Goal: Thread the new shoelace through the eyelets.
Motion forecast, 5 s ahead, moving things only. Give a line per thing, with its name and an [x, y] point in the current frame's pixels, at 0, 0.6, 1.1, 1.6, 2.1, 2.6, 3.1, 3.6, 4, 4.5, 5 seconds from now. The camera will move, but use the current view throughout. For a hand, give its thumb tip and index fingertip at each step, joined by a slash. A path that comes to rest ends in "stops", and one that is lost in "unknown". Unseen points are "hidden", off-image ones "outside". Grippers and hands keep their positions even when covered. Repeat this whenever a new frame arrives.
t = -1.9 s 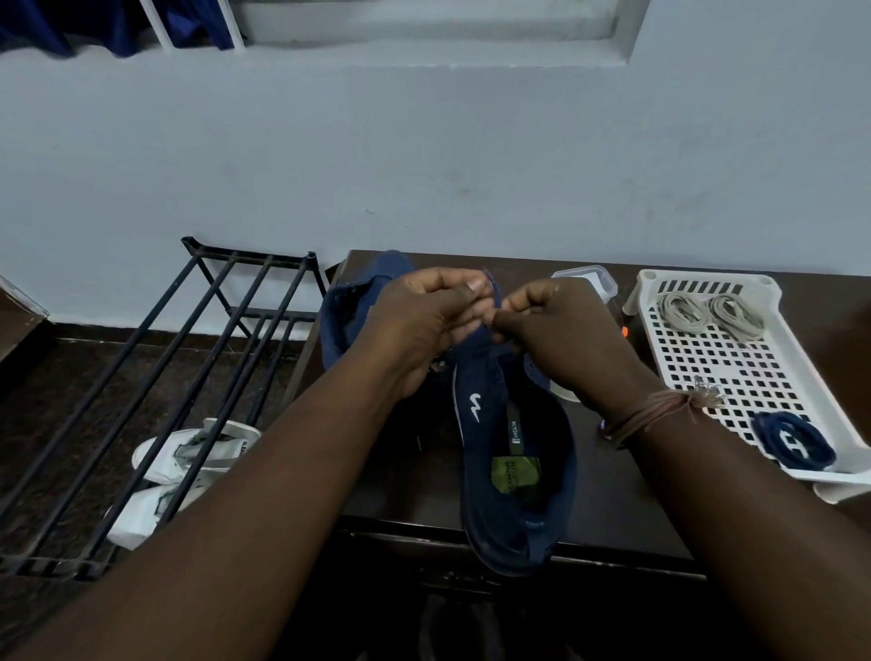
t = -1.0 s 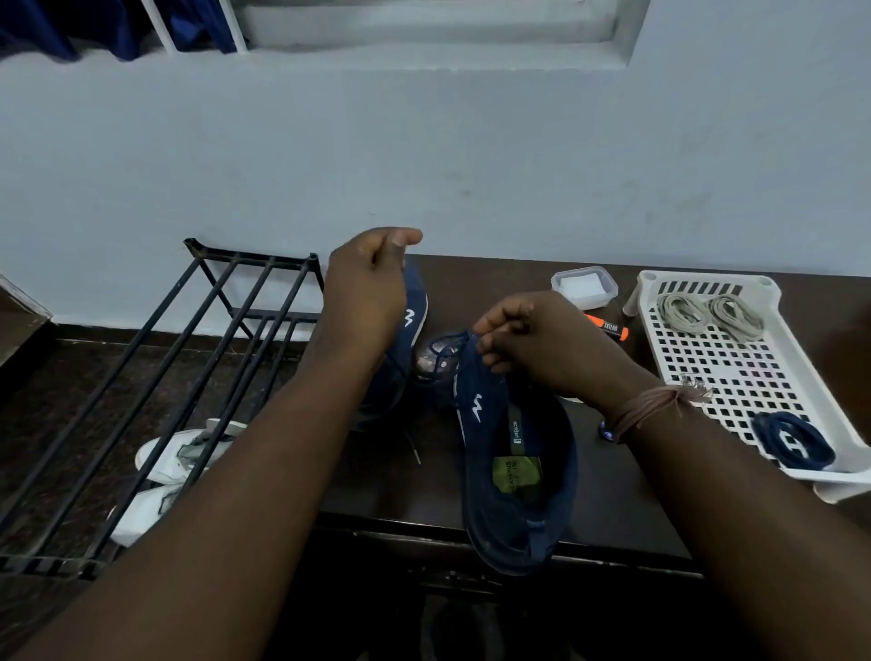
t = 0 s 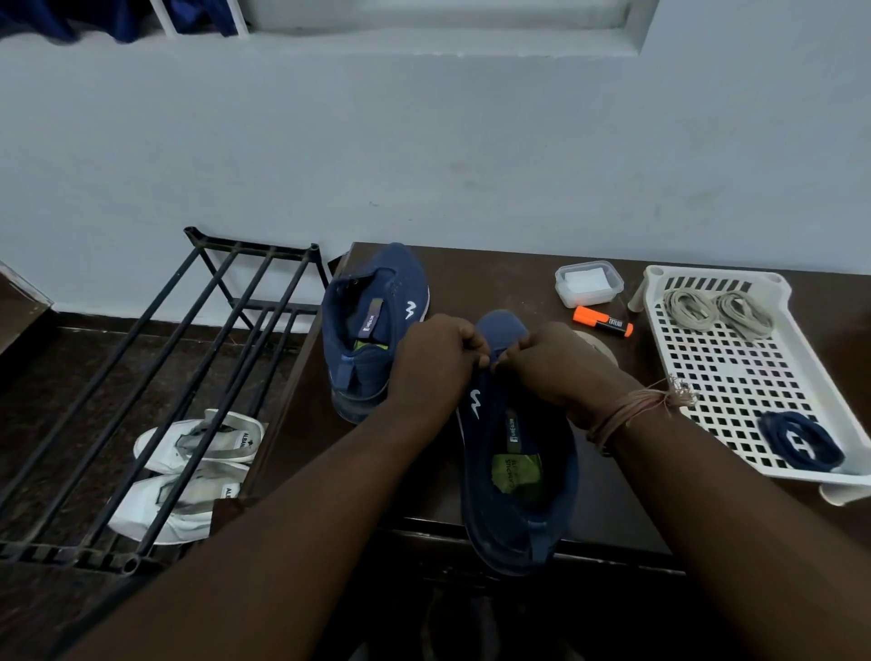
navy blue shoelace: [493, 363] [431, 357] [428, 365] [457, 334] [520, 322] [452, 328] [597, 295] [444, 267] [514, 314] [503, 281] [521, 316]
left hand: [477, 359]/[486, 364] [517, 395]/[477, 379] [503, 378]/[497, 382] [478, 376]/[477, 367] [473, 366]/[477, 361] [487, 387]/[490, 361] [495, 385]/[479, 341] [436, 225]/[410, 184] [500, 371]/[440, 307] [439, 294]/[460, 276] [519, 303]/[516, 264]
right hand: [511, 354]/[508, 366] [530, 361]/[525, 370] [524, 358]/[521, 366] [521, 361]/[511, 359] [566, 283]/[563, 300] [503, 373]/[512, 365] [649, 210]/[650, 240] [512, 354]/[520, 355] [532, 275]/[527, 290] [563, 214]/[547, 206] [518, 291]/[499, 274]

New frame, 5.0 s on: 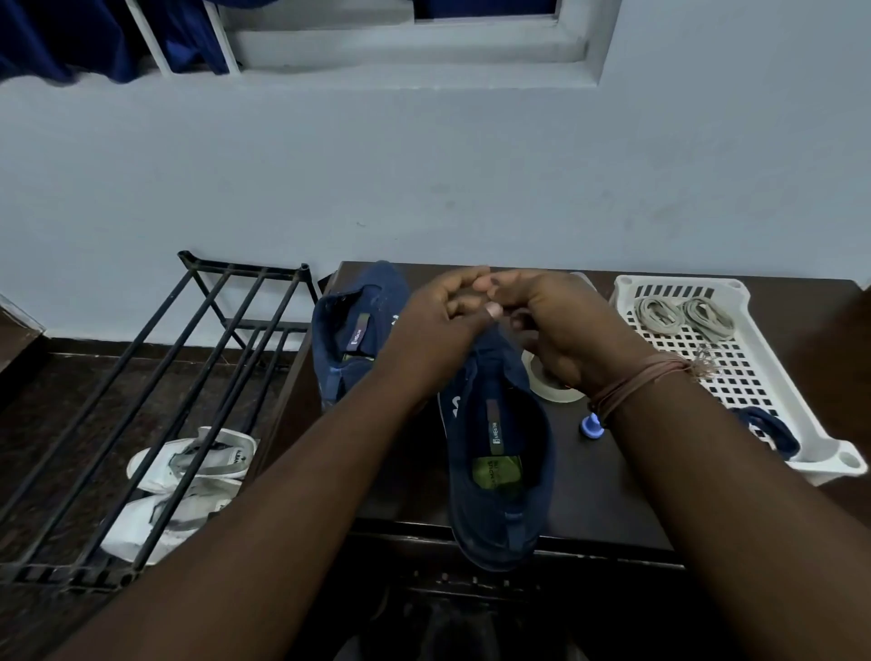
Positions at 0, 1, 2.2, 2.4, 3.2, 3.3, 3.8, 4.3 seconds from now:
navy blue sneaker: [497, 447] [503, 448] [504, 443] [501, 444] [503, 448] [502, 448] [498, 448] [500, 398]
navy blue shoelace: [495, 324] [438, 314] [530, 338] [541, 350] [525, 374] [521, 375] [543, 347] [529, 325]
left hand: [492, 312]/[489, 277] [495, 359]/[498, 375] [495, 350]/[480, 367] [466, 370]/[443, 390] [487, 380]/[480, 383] [485, 379]/[477, 387] [455, 369]/[445, 369] [458, 265]/[446, 288]
right hand: [491, 302]/[474, 287] [533, 376]/[529, 373] [552, 288]/[540, 279] [598, 245]/[600, 244] [527, 355]/[553, 366] [529, 361]/[555, 372] [568, 318]/[579, 328] [546, 256]/[545, 288]

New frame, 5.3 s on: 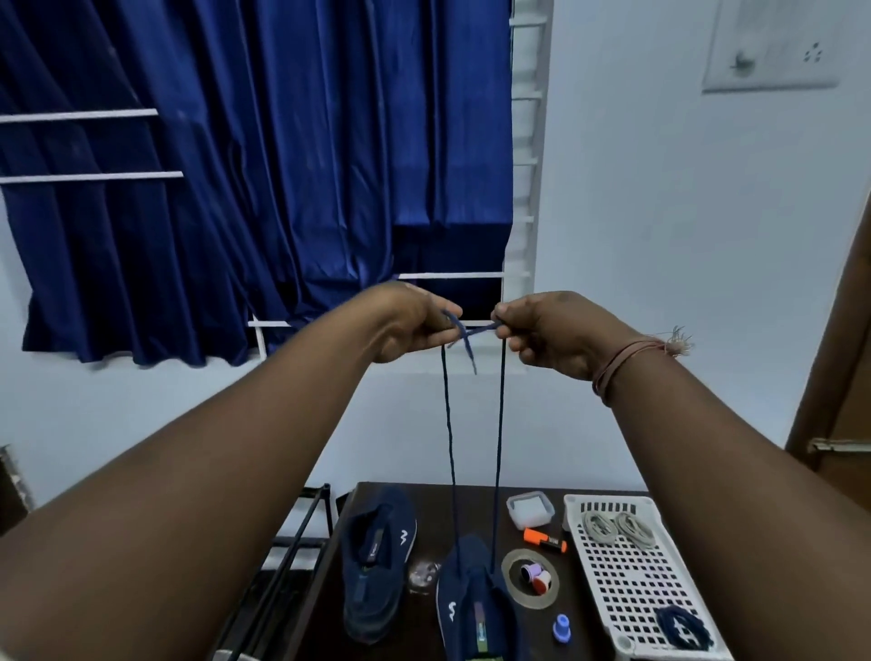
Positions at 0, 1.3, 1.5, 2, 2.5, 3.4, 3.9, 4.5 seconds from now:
navy blue sneaker: [478, 613] [478, 613] [478, 613] [478, 613] [478, 613] [479, 636] [467, 649] [463, 640]
navy blue shoelace: [499, 423] [488, 412] [488, 412] [489, 411] [488, 415] [493, 552] [484, 547] [455, 564]
left hand: [441, 330]/[458, 320] [457, 254]/[461, 269] [467, 255]/[467, 263] [468, 253]/[473, 266] [463, 256]/[468, 266] [480, 583]/[459, 599] [442, 587]/[448, 596] [445, 595]/[447, 603]
right hand: [501, 314]/[494, 323] [491, 259]/[484, 271] [488, 259]/[481, 273] [496, 260]/[490, 270] [496, 260]/[489, 270] [485, 591]/[498, 588] [491, 604]/[500, 609] [459, 555]/[463, 573]

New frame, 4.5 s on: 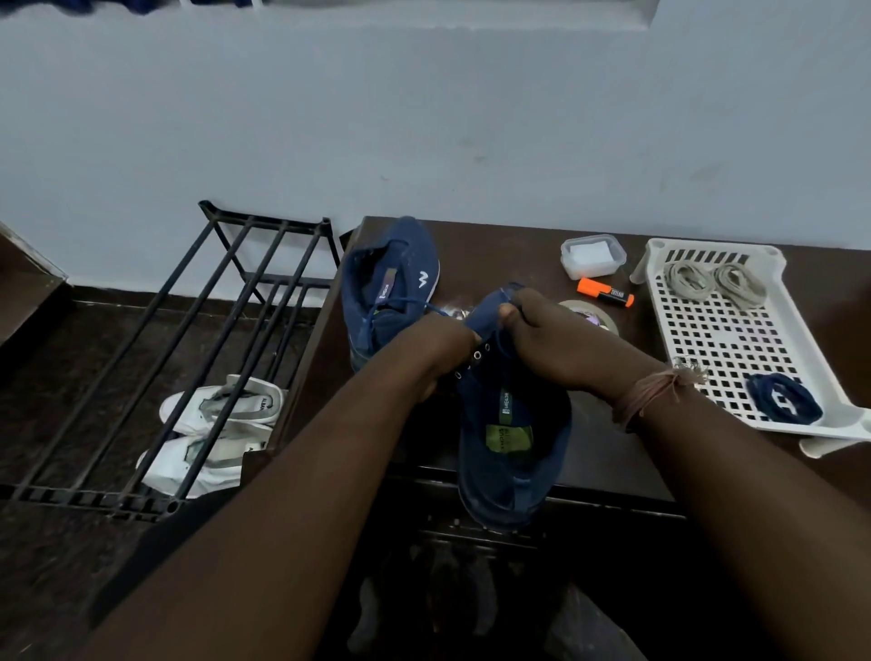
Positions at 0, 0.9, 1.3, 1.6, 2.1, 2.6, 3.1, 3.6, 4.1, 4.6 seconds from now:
navy blue shoelace: [498, 316] [484, 342] [483, 341] [480, 328] [474, 305] [500, 332] [457, 340] [489, 330] [490, 333] [467, 350]
right hand: [505, 305]/[510, 327] [497, 338]/[500, 350] [498, 345]/[506, 340] unknown

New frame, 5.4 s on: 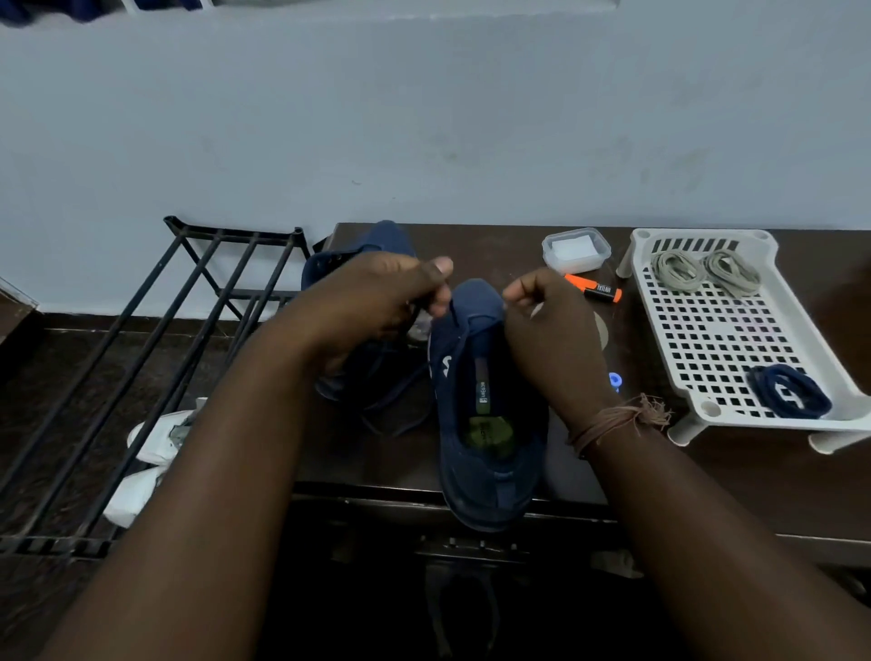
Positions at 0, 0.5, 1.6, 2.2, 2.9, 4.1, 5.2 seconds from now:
navy blue shoelace: [415, 375] [431, 283] [491, 281] [465, 278] [495, 308] [406, 338] [504, 326]
left hand: [445, 259]/[449, 307] [417, 249]/[416, 241] [493, 295]/[494, 279] [403, 255]/[389, 246] [488, 299]/[510, 289] [487, 334]/[487, 360] [451, 345]/[436, 369]
right hand: [517, 306]/[506, 299] [477, 294]/[455, 305] [502, 277]/[489, 303] [533, 298]/[524, 316] [492, 308]/[515, 295] [525, 339]/[509, 347] [527, 314]/[530, 339]

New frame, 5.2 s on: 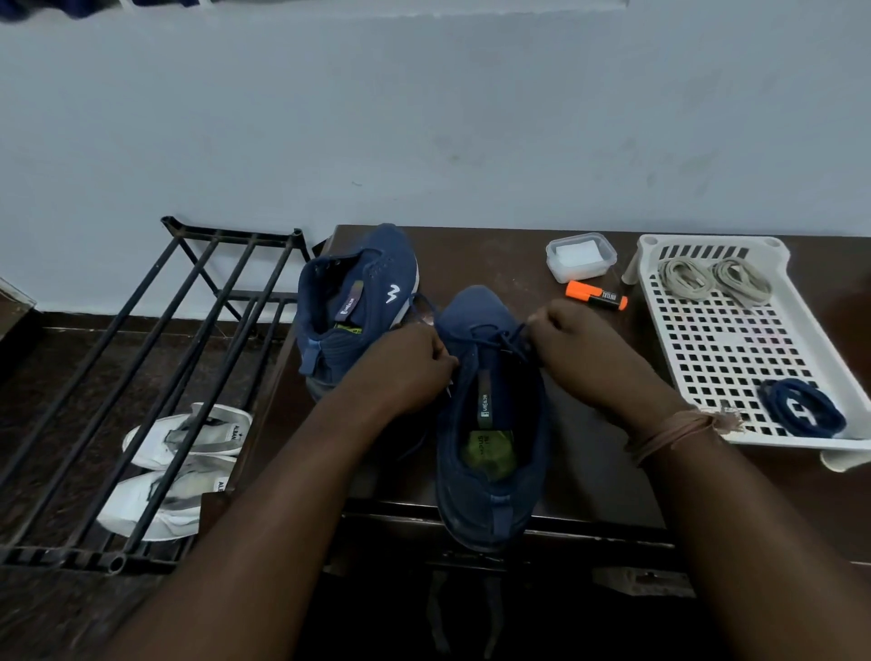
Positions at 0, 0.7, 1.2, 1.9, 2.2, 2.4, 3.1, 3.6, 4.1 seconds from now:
navy blue shoelace: [506, 337] [542, 318] [502, 343] [517, 309] [518, 310] [526, 316] [539, 309] [525, 328] [483, 331]
left hand: [451, 355]/[435, 380] [432, 328]/[435, 334] [446, 324]/[434, 324] [470, 328]/[455, 352] [451, 325]/[433, 350] [431, 321]/[419, 344] [412, 253]/[419, 235] [495, 311]/[457, 331] [452, 345]/[463, 358]
right hand: [530, 325]/[533, 351] [611, 274]/[623, 288] [512, 334]/[538, 365] [518, 291]/[513, 320] [551, 329]/[551, 354] [564, 329]/[560, 350] [624, 250]/[595, 242] [530, 283]/[526, 278] [508, 326]/[483, 314]

